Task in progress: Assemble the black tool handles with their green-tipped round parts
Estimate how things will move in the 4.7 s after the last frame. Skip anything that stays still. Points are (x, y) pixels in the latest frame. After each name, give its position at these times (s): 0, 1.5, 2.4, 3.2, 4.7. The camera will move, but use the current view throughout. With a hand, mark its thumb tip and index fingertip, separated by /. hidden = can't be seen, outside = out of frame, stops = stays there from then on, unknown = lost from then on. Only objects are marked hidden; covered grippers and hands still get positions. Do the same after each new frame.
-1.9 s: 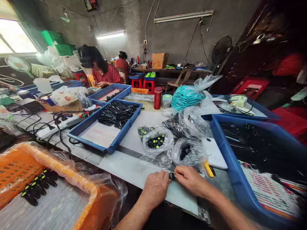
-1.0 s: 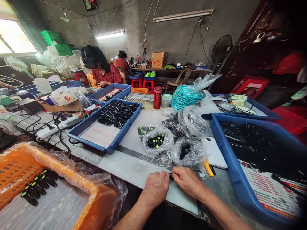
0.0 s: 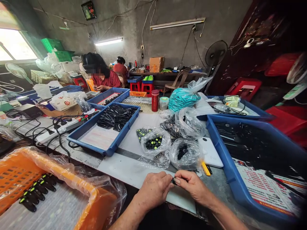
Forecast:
black two-handled tool: (174, 181) (178, 179) (186, 189) (185, 191) (185, 187)
left hand: (171, 185)/(169, 186) (173, 184)/(174, 184) (182, 185)/(176, 194) (183, 190)/(180, 196) (180, 185)/(177, 195)
right hand: (174, 177)/(178, 186) (180, 174)/(180, 183) (184, 190)/(182, 193) (184, 193)/(183, 199) (183, 189)/(180, 192)

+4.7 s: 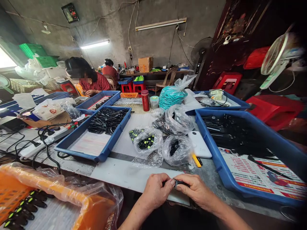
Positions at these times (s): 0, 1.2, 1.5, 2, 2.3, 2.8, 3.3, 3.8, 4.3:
black two-handled tool: (177, 183) (169, 177) (169, 178) (169, 179) (168, 177) (166, 173) (162, 175) (163, 173) (162, 170)
green-tipped round part: hidden hidden hidden (147, 143) (154, 150) (165, 164) (180, 181) stops
left hand: (172, 181)/(170, 192) (164, 175)/(163, 182) (163, 176)/(164, 183) (165, 176)/(164, 182) (164, 176)/(164, 182) (162, 171)/(162, 181) (162, 179)/(164, 179) (163, 178)/(165, 183) (162, 176)/(162, 165)
right hand: (175, 184)/(173, 188) (185, 141)/(181, 141) (154, 140)/(151, 142) (149, 144)/(149, 146) (163, 149)/(165, 155) (181, 179)/(179, 183) (182, 182)/(179, 184) (184, 180)/(180, 181) (184, 180)/(180, 182)

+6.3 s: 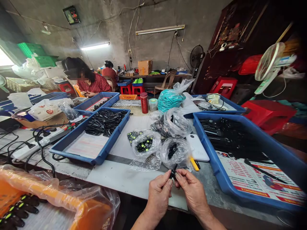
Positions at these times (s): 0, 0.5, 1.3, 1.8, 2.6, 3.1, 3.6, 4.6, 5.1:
left hand: (173, 180)/(174, 171) (174, 180)/(175, 170) (175, 181)/(175, 171) (176, 181)/(176, 171) stops
right hand: (175, 173)/(173, 174) (177, 173)/(174, 180) (178, 174)/(177, 184) (179, 173)/(180, 188) (179, 174)/(175, 175) (180, 174)/(176, 179) (180, 171)/(182, 188) (180, 174)/(183, 188) (179, 178)/(173, 176)

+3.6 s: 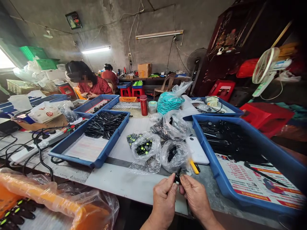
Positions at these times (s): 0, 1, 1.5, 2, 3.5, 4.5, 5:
right hand: (180, 175)/(182, 191) (180, 177)/(183, 191) (179, 181)/(173, 179) (180, 179)/(180, 187) (179, 181)/(177, 186) stops

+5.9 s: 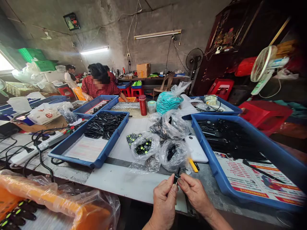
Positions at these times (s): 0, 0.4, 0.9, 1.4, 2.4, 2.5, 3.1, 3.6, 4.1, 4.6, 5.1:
black two-handled tool: (177, 177) (177, 178) (177, 178) (179, 180) (178, 178) (177, 176) (176, 176) (163, 183) (165, 185) (165, 186) (163, 186)
left hand: (177, 185)/(178, 175) (177, 184)/(180, 177) (178, 184)/(181, 178) (178, 186)/(180, 176) (178, 185)/(180, 174) (177, 185)/(179, 173) (178, 183)/(178, 174) (165, 172)/(166, 172) (168, 179)/(164, 188) (166, 181)/(160, 191) (165, 183)/(157, 193)
right hand: (177, 179)/(182, 191) (180, 174)/(180, 182) (179, 175)/(178, 177) (187, 171)/(183, 179) (181, 173)/(183, 186) (178, 176)/(179, 184) (177, 174)/(179, 186) (173, 186)/(173, 196) (165, 188)/(172, 198) (167, 190)/(176, 200) (169, 190)/(175, 201)

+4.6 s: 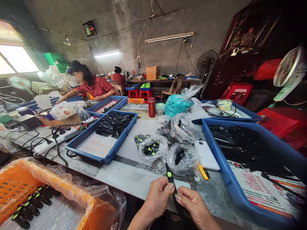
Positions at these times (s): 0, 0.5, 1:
left hand: (174, 184)/(167, 192) (173, 185)/(164, 193) (167, 186)/(174, 190)
right hand: (175, 192)/(184, 204) (177, 193)/(182, 204) (172, 193)/(177, 205)

